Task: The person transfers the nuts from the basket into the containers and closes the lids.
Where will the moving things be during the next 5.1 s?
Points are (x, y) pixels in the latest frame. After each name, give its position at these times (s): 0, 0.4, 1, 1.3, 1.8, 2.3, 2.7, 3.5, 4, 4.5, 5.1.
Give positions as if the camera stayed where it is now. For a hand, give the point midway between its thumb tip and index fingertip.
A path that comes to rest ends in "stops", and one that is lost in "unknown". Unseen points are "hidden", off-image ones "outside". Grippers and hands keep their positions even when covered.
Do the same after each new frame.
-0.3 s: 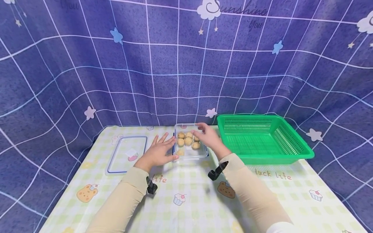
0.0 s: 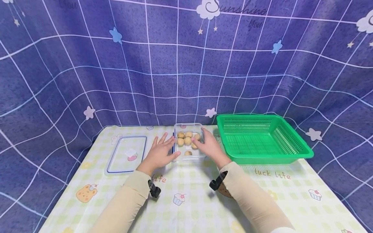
clear plastic lid with blue rim: (127, 154) (127, 154) (127, 154) (127, 154) (129, 154) (130, 151) (137, 144) (163, 133) (179, 131) (189, 131) (190, 129)
left hand: (174, 146) (165, 141) (117, 137) (107, 137) (106, 144) (103, 140) (109, 132) (134, 121) (150, 119) (159, 118) (161, 116)
right hand: (193, 132) (187, 134) (158, 133) (147, 138) (143, 148) (146, 146) (153, 140) (176, 131) (191, 128) (201, 127) (203, 125)

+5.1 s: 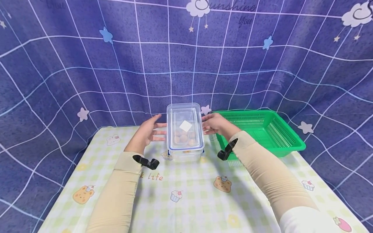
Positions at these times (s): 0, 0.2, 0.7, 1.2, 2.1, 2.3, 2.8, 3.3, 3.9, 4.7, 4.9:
clear plastic lid with blue rim: (185, 127) (185, 125) (184, 121) (183, 118) (181, 114) (181, 112) (182, 112) (184, 115) (185, 119) (185, 128) (184, 131)
left hand: (156, 115) (156, 114) (155, 112) (155, 113) (156, 110) (155, 110) (157, 111) (160, 114) (164, 122) (164, 137) (165, 140)
right hand: (197, 123) (198, 121) (198, 113) (197, 115) (197, 116) (197, 114) (197, 112) (195, 111) (196, 119) (194, 132) (194, 135)

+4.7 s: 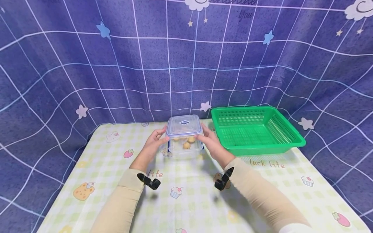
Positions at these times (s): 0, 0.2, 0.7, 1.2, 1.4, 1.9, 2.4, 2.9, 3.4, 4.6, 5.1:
clear plastic lid with blue rim: (184, 126) (184, 129) (185, 131) stops
left hand: (164, 134) (164, 137) (166, 141) (166, 143) (166, 141) (171, 128) (171, 130) (171, 130) (168, 129) (165, 136) (166, 132)
right hand: (193, 129) (194, 132) (195, 138) (195, 140) (194, 138) (190, 128) (188, 129) (189, 129) (193, 128) (195, 133) (194, 130)

